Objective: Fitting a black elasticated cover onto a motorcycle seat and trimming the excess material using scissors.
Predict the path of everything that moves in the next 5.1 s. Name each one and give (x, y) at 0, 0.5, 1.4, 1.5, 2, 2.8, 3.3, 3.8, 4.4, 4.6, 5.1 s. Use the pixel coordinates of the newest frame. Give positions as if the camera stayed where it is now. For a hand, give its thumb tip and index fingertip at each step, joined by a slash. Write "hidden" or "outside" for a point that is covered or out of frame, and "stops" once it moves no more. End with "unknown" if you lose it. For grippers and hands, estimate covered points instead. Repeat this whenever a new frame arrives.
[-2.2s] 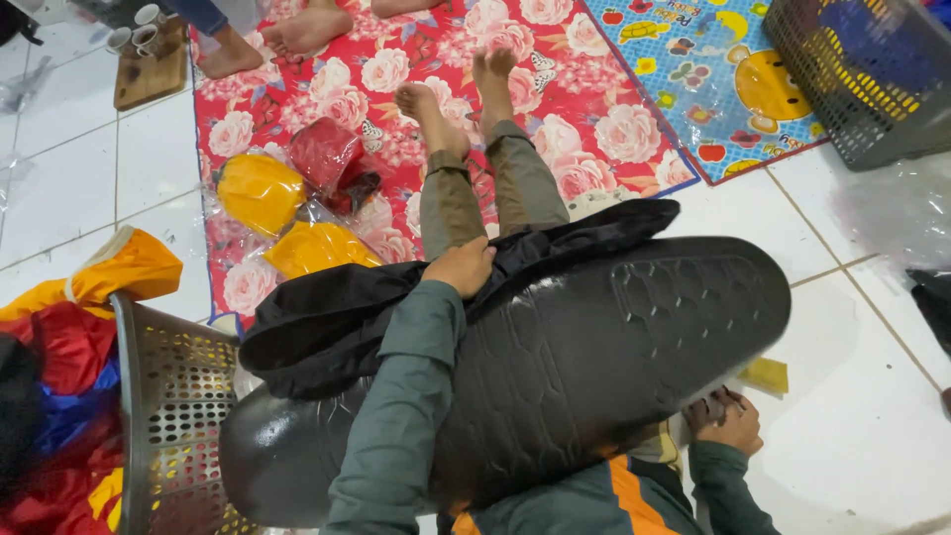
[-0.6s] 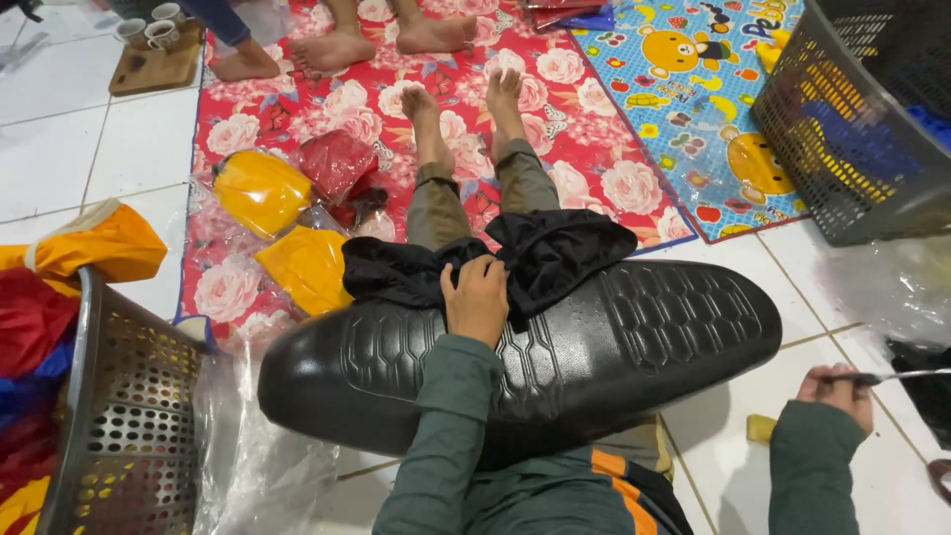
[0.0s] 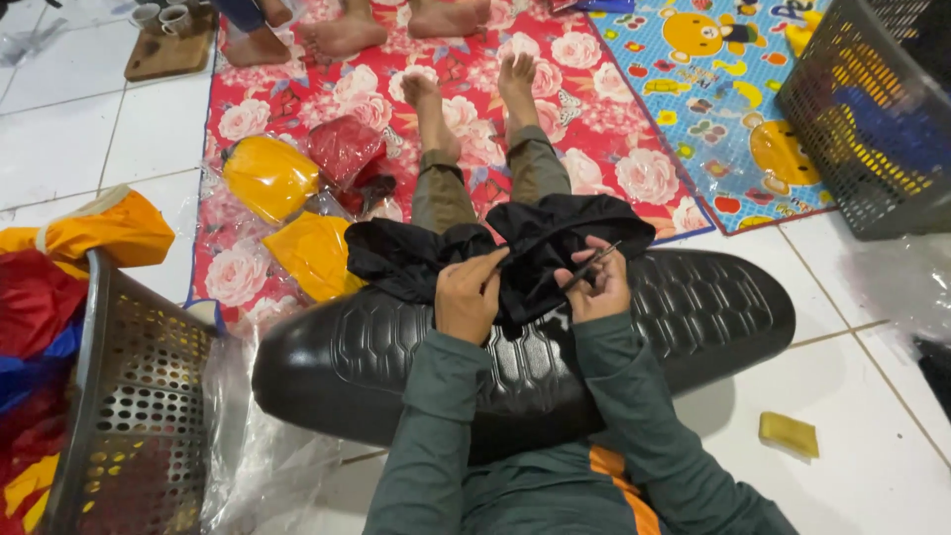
black-handled scissors: (594, 262) (585, 237) (571, 259) (568, 255) (559, 262) (539, 303) (533, 306) (534, 303) (532, 302) (533, 305) (573, 292)
left hand: (497, 269)/(509, 249) (489, 244)/(501, 226) (509, 272)/(509, 256) (509, 267)/(509, 252) (505, 276)/(498, 259) (491, 278)/(491, 276) (491, 282)/(491, 278) (493, 282)/(495, 278) (491, 283)/(493, 279) (491, 286)/(493, 281) (495, 289)/(501, 283)
right hand: (555, 270)/(583, 251) (555, 241)/(573, 232) (536, 284)/(570, 257) (533, 280)/(566, 253) (529, 283)/(560, 265) (529, 325)/(565, 308) (533, 331)/(563, 311) (533, 322)/(563, 309) (529, 323)/(560, 311) (532, 322)/(561, 314) (531, 297)/(574, 264)

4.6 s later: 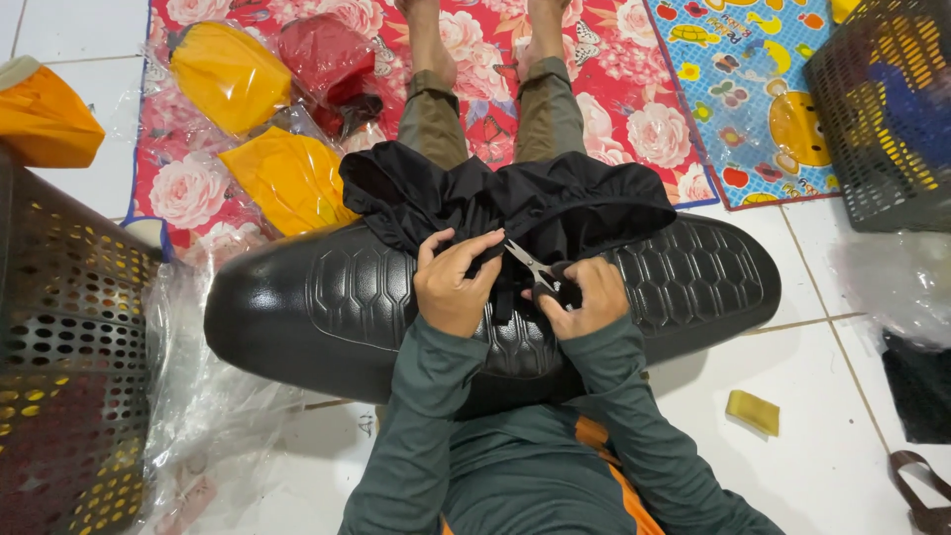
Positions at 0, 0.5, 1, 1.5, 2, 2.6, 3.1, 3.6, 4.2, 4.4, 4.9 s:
black-handled scissors: (536, 269) (586, 261) (550, 274) (552, 265) (567, 266) (544, 257) (557, 258) (579, 251) (541, 267) stops
right hand: (533, 288)/(567, 283) (538, 261)/(593, 229) (518, 243)/(551, 248) (520, 254)/(554, 253) (523, 249)/(570, 246) (527, 251)/(552, 245) (528, 253)/(562, 249) (544, 273)/(600, 252) (537, 294)/(573, 272) stops

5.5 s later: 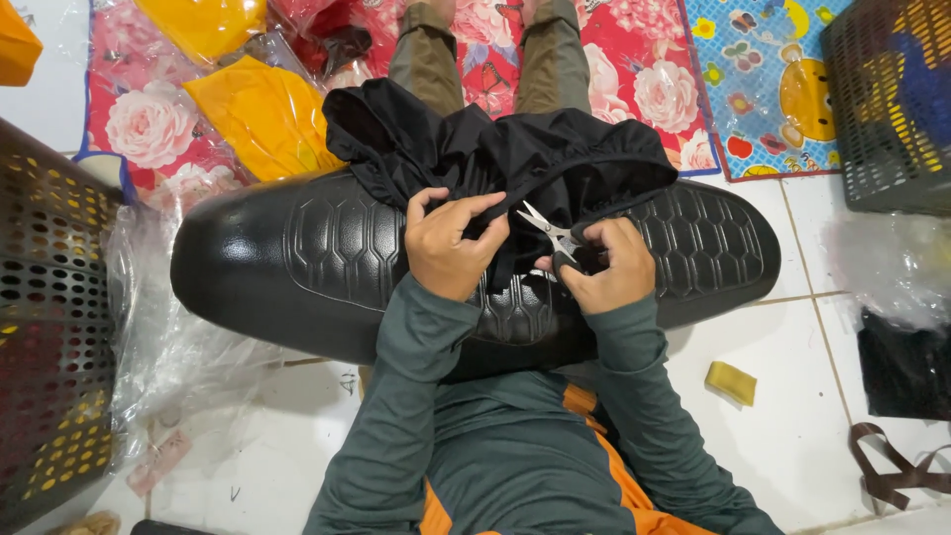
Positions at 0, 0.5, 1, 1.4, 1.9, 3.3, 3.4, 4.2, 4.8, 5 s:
left hand: (499, 206)/(500, 200) (510, 207)/(497, 204) (511, 207)/(500, 204) (510, 206)/(502, 203) (508, 203)/(501, 202) (506, 202)/(501, 199) (505, 201)/(501, 200) (495, 200)/(495, 193) (482, 205)/(495, 220) (489, 201)/(478, 208)

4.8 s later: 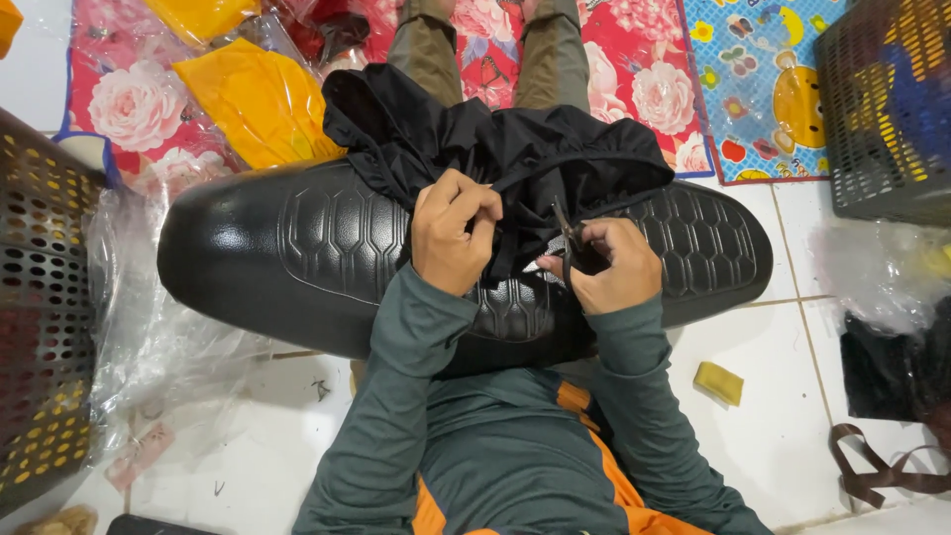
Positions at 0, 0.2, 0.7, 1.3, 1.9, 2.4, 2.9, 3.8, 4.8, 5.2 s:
black-handled scissors: (568, 238) (558, 229) (545, 227) (549, 224) (544, 222) (541, 221) stops
left hand: (484, 200)/(497, 215) (491, 195)/(481, 202) (499, 201)/(491, 200) (500, 199)/(494, 196) (499, 191)/(492, 196) (500, 193)/(494, 197) (491, 188)/(482, 189) (492, 200)/(487, 200) stops
right hand: (543, 257)/(584, 243) (546, 252)/(593, 241) (537, 249)/(583, 232) (547, 244)/(587, 230) (535, 249)/(580, 233) (532, 247)/(576, 231) stops

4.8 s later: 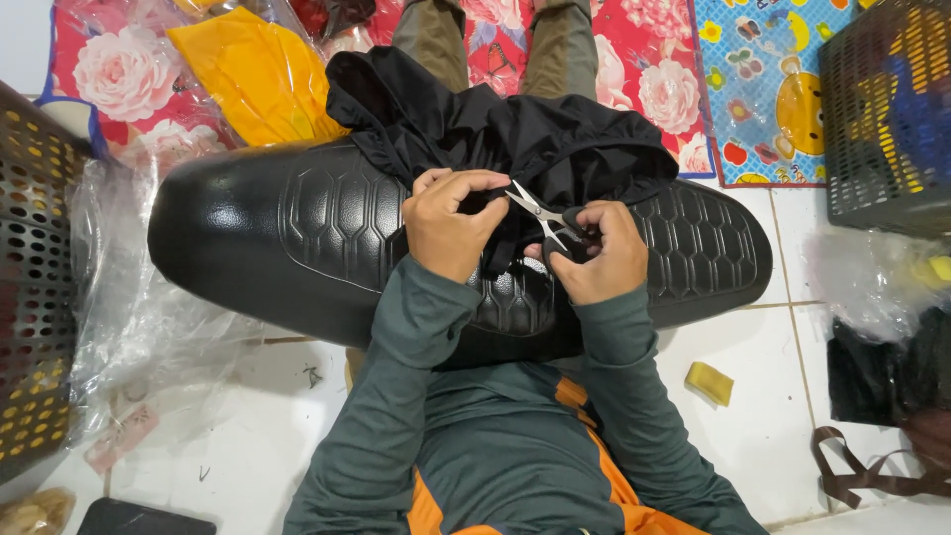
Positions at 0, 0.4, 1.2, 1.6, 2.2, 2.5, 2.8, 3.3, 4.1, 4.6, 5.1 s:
black-handled scissors: (544, 215) (543, 216) (546, 218) (547, 218) (556, 213) (547, 218) (546, 218) (553, 217) (561, 212) stops
right hand: (534, 243)/(580, 228) (534, 240)/(577, 229) (552, 229)/(578, 228) (553, 231)/(578, 233) (536, 238)/(588, 227) (535, 244)/(585, 229) (539, 240)/(585, 228) (561, 231)/(591, 223) (571, 219)/(595, 209) (576, 219)/(602, 217) (561, 228)/(604, 206)

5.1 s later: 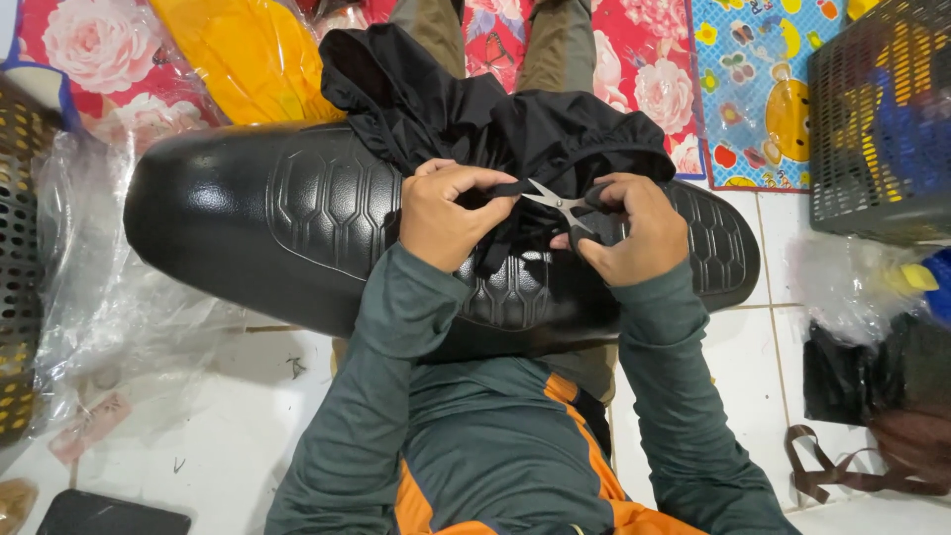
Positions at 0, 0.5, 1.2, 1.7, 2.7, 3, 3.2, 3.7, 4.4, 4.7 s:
black-handled scissors: (565, 205) (563, 207) (562, 205) (568, 202) (571, 209) (571, 209) (580, 207) (601, 199) (564, 206) (556, 206)
left hand: (513, 196)/(511, 183) (508, 205)/(512, 190) (510, 208)/(514, 193) (511, 213)/(515, 199) (513, 219)/(516, 202) (512, 217)/(518, 200) (512, 209)/(516, 194) (520, 202)/(517, 180) (519, 197)/(518, 184) (519, 199)/(516, 189)
right hand: (558, 223)/(602, 202) (573, 222)/(604, 196) (582, 221)/(601, 194) (577, 210)/(603, 185) (574, 214)/(604, 198) (575, 216)/(603, 202) (585, 218)/(612, 208) (576, 230)/(631, 203) (570, 221)/(607, 205) (565, 219)/(599, 207)

